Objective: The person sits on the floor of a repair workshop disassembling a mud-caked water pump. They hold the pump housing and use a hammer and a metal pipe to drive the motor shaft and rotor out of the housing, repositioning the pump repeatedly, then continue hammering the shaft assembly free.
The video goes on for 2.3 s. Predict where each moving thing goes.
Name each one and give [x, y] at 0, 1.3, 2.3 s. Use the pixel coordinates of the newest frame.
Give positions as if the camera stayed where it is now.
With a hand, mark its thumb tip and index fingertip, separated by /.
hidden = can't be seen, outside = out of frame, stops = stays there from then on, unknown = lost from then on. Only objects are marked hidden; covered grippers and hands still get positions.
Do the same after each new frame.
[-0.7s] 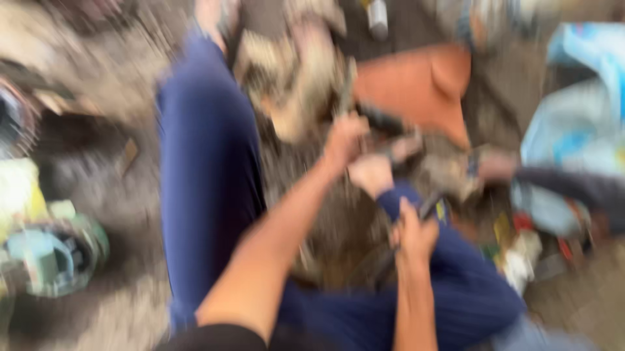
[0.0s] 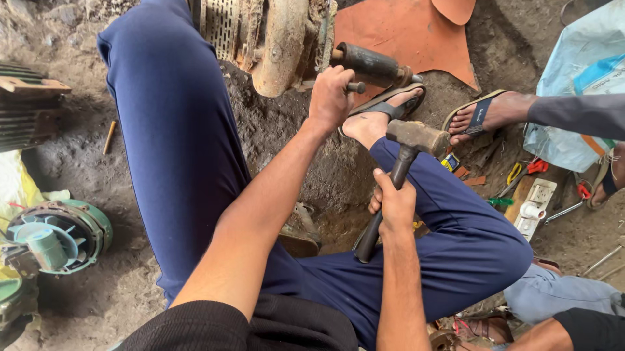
left hand: [349, 89]/[348, 87] [352, 86]/[355, 76] [353, 83]/[353, 78]
right hand: [376, 172]/[384, 183] [366, 87]/[370, 95] [375, 164]/[383, 176]

